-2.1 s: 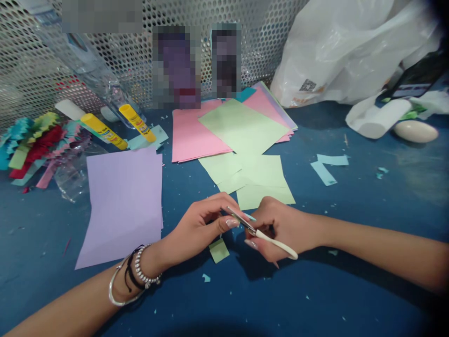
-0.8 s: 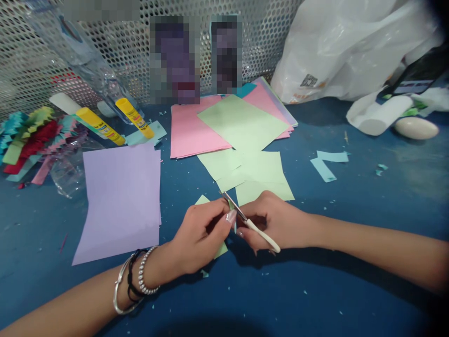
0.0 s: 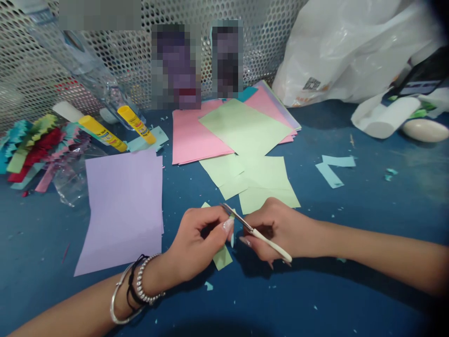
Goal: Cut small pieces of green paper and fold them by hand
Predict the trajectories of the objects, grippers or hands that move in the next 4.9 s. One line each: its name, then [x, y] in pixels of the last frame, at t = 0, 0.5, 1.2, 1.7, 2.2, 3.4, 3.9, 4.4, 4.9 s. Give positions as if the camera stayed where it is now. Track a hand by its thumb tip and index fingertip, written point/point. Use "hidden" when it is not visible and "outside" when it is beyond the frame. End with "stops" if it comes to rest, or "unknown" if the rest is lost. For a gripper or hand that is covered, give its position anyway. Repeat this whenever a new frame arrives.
small white-handled scissors: [253, 231] [255, 234] [253, 236] [252, 236] [251, 230] [247, 240] [249, 248] [251, 249] [259, 220]
small folded green paper cutout: [232, 214] [231, 212] [222, 215] [222, 212] [220, 207] [230, 218] [230, 219] [230, 222] [225, 216]
left hand: [231, 220]/[226, 245] [228, 218]/[230, 233] [220, 216]/[215, 237] [219, 215]/[215, 235] [217, 210]/[213, 232] [226, 219]/[229, 238] [225, 220]/[225, 243] [226, 224]/[230, 242] [218, 217]/[223, 236]
right hand: [249, 248]/[264, 254] [250, 245]/[263, 254] [246, 253]/[270, 251] [246, 252]/[268, 253] [243, 245]/[263, 254] [238, 258]/[253, 263] [236, 265]/[252, 270] [240, 259]/[259, 271] [239, 233]/[250, 236]

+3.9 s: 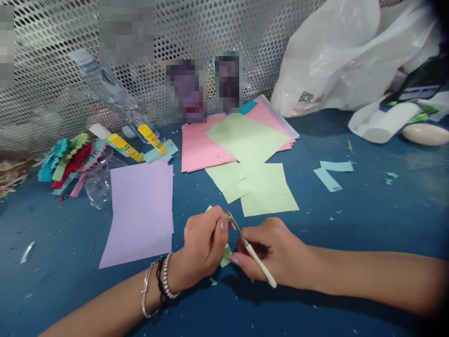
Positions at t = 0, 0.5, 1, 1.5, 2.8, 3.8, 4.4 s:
small white-handled scissors: [248, 245] [249, 247] [256, 219] [252, 209] [242, 201] stops
small folded green paper cutout: [229, 217] [229, 219] [225, 215] [226, 213] [244, 234] stops
left hand: [225, 217]/[225, 237] [225, 220]/[229, 236] [219, 215]/[224, 232] [220, 215]/[226, 227] [233, 240]/[235, 240] [238, 243]/[231, 247] [236, 237]/[238, 242]
right hand: [235, 258]/[251, 264] [240, 253]/[256, 265] [238, 230]/[249, 234] [270, 215]/[246, 193] [246, 235]/[254, 253] [247, 239]/[256, 256] [248, 240]/[258, 255]

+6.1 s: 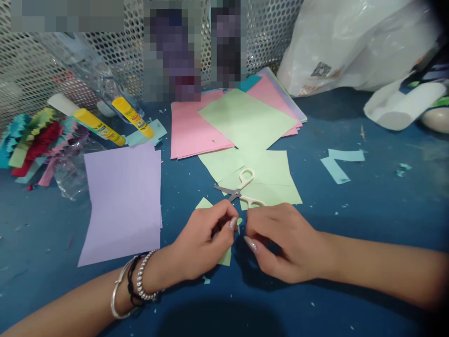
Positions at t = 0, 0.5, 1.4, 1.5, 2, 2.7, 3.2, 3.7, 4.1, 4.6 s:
left hand: [234, 220]/[233, 230] [234, 233]/[237, 237] [232, 232]/[234, 238] [233, 232]/[235, 239] [235, 233]/[236, 238] [233, 234]/[236, 237] [232, 233]/[236, 236] [235, 245]/[220, 251] [238, 252]/[224, 250] [238, 249]/[224, 249]
right hand: [255, 241]/[263, 247] [248, 235]/[257, 241] [248, 238]/[252, 245] [247, 238]/[252, 244] [248, 241]/[253, 246] [246, 234]/[257, 242] [251, 228]/[259, 238] [250, 226]/[256, 235] [251, 233]/[256, 241] [250, 233]/[256, 243]

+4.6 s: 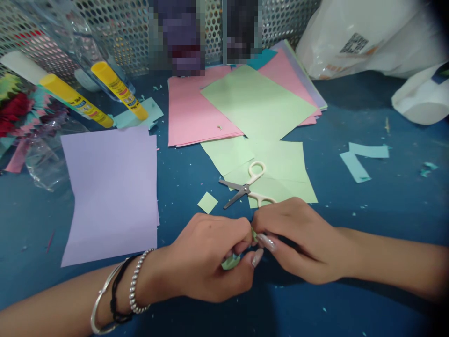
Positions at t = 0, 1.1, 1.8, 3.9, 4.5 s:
small folded green paper cutout: [255, 235] [253, 229] [256, 230] [245, 229] [246, 229]
left hand: [249, 256]/[235, 258] [248, 235]/[235, 250] [242, 243]/[238, 251] [241, 221]/[228, 248] [257, 250]/[234, 252]
right hand: [265, 239]/[272, 251] [267, 237]/[271, 248] [270, 233]/[266, 241] [277, 256]/[278, 273] [250, 230]/[254, 228]

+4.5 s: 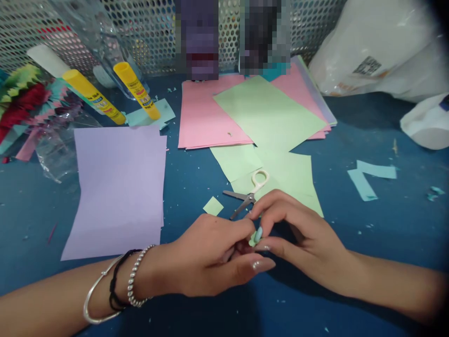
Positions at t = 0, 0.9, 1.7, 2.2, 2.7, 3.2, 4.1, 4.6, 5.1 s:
small folded green paper cutout: [255, 239] [257, 238] [259, 239] [261, 243] [261, 249] [261, 246] [258, 245] [260, 239] [259, 225]
left hand: [267, 262]/[241, 261] [262, 249]/[239, 258] [261, 256]/[241, 264] [255, 264]/[245, 263] [251, 264]/[247, 266] [264, 253]/[245, 273] [265, 254]/[249, 268] [261, 245]/[255, 268] [257, 233]/[258, 259]
right hand: [259, 240]/[264, 239] [261, 240]/[266, 230] [259, 243]/[268, 234] [261, 251]/[277, 242] [262, 257]/[277, 258] [259, 259]/[272, 260] [265, 248]/[267, 256] [275, 238]/[272, 254] [283, 224]/[275, 240]

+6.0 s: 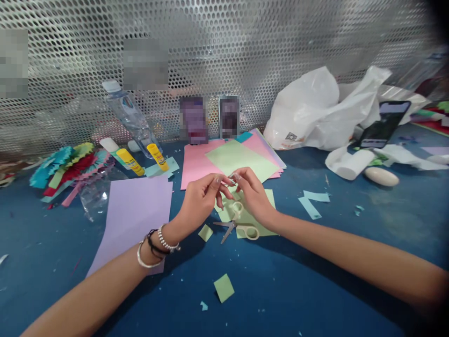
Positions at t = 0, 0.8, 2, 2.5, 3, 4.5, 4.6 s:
left hand: [222, 180]/[230, 185] [229, 187]/[234, 192] [226, 188]/[236, 195] [225, 187]/[234, 189] [226, 189]/[233, 195] [227, 191]/[233, 191] [227, 192]/[233, 189]
right hand: [239, 176]/[235, 181] [241, 179]/[237, 173] [238, 189]/[222, 185] [239, 189]/[228, 184] [238, 190]/[227, 185] stops

